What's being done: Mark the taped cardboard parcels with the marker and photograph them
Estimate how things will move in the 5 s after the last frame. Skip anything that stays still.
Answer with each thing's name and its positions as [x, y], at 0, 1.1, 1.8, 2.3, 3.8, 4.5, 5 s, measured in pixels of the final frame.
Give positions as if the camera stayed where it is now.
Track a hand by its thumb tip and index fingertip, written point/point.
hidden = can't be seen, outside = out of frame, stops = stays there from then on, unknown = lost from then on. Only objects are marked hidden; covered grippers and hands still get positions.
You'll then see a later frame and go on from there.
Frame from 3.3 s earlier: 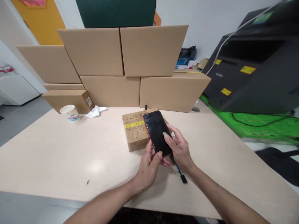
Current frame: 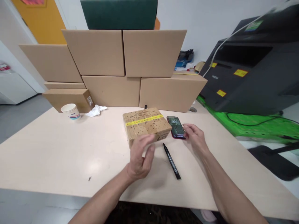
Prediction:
small cardboard parcel with yellow tape: [146, 126] [142, 124] [144, 117] [145, 119] [140, 120] [146, 118] [137, 117]
right hand: [182, 125]/[182, 126] [168, 117]/[160, 119] [171, 115]/[163, 110] [165, 108]/[157, 108] [159, 125]/[155, 108] [165, 109]/[158, 110] [157, 114]/[146, 118]

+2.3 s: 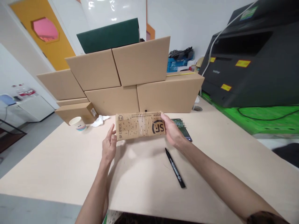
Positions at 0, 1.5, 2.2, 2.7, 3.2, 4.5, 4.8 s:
small cardboard parcel with yellow tape: [141, 126] [135, 127] [141, 125] [132, 124] [132, 129] [137, 131] [139, 131]
left hand: [113, 133]/[115, 126] [112, 129]/[117, 137] [112, 133]/[113, 122] [111, 139]/[96, 122] [114, 130]/[119, 130] [120, 135]/[121, 126] [122, 136]/[123, 125]
right hand: [160, 112]/[154, 113] [152, 131]/[148, 114] [160, 114]/[155, 115] [155, 119]/[145, 124] [150, 122]/[149, 132] [152, 121]/[146, 121] [156, 119]/[151, 119]

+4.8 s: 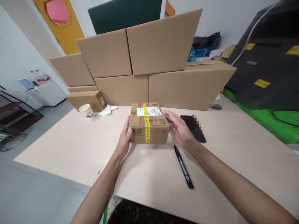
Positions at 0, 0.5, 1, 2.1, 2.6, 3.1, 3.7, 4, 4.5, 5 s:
small cardboard parcel with yellow tape: [149, 123] [155, 116] [154, 114] [153, 121] [156, 116] [154, 124] [152, 123] [160, 131] [149, 134] [148, 124]
left hand: [130, 127]/[130, 115] [127, 128]/[134, 117] [136, 133]/[131, 117] [135, 128]/[136, 119] [130, 131]/[135, 117] [129, 133]/[132, 116] [122, 122]/[138, 121] [131, 126]/[146, 126] [112, 124]/[128, 120] [116, 132]/[122, 113]
right hand: [168, 112]/[162, 112] [178, 108]/[169, 104] [179, 107]/[169, 106] [159, 131]/[168, 101] [164, 132]/[181, 98] [173, 110]/[158, 111] [181, 109]/[167, 106] [181, 113]/[171, 101] [165, 130]/[166, 105] [164, 123]/[160, 108]

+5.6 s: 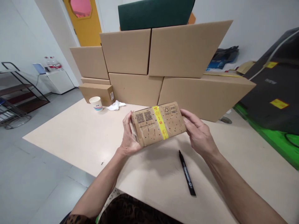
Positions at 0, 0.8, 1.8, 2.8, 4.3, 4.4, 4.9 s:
small cardboard parcel with yellow tape: [158, 124] [154, 120] [153, 120] [160, 122] [158, 123] [158, 123] [156, 121]
black smartphone with pink edge: [202, 135] [202, 135] [202, 135] [202, 135] [195, 132] stops
black marker pen: [187, 173] [187, 173] [186, 174] [226, 159] [180, 170] stops
left hand: [151, 146]/[130, 113] [151, 143]/[126, 113] [148, 143]/[129, 111] [151, 142]/[136, 110] [151, 142]/[136, 111] [151, 141]/[135, 111] [150, 140]/[133, 111]
right hand: [183, 118]/[178, 110] [188, 119]/[177, 108] [193, 173]/[178, 171] [195, 142]/[194, 144] [187, 135]/[204, 130] [187, 134]/[204, 130] [188, 132]/[196, 130]

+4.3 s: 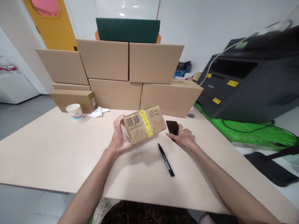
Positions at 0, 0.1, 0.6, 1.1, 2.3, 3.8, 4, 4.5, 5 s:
small cardboard parcel with yellow tape: [144, 124] [143, 125] [141, 123] [139, 122] [140, 124] hidden [152, 131] stops
black smartphone with pink edge: [173, 129] [173, 129] [173, 128] [178, 127] [159, 130] [177, 148] [178, 155] [172, 168] [165, 162]
left hand: [139, 143]/[122, 116] [139, 143]/[122, 115] [138, 142]/[119, 115] [137, 142]/[116, 115] [135, 143]/[121, 111] unknown
right hand: [167, 133]/[178, 126] [167, 132]/[179, 126] [168, 129]/[173, 127] [180, 129]/[183, 123] [163, 131]/[166, 120] [183, 149]/[182, 138] [183, 157]/[183, 145] [177, 171]/[176, 156] [171, 167]/[170, 153]

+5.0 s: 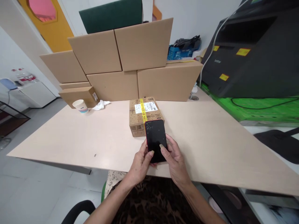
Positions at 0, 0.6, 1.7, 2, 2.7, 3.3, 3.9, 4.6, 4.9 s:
small cardboard parcel with yellow tape: [145, 116] [145, 116] [145, 116] [145, 116] [145, 116] [145, 116] [145, 116] [145, 115] [142, 103]
black smartphone with pink edge: [156, 141] [156, 139] [156, 140] [169, 136] [183, 121] stops
left hand: [155, 150]/[151, 134] [154, 148]/[149, 134] [154, 148]/[151, 133] [160, 149]/[155, 132] [148, 149]/[145, 135] [146, 150]/[143, 136] [134, 140]/[132, 129] [134, 122]/[132, 112] [131, 117]/[121, 102]
right hand: [162, 146]/[164, 134] [160, 144]/[162, 133] [160, 147]/[163, 133] [176, 139]/[179, 129] [188, 119]/[190, 117] [187, 121]/[190, 115] [181, 112]/[185, 107] [167, 110]/[155, 113] [169, 99]/[156, 99]

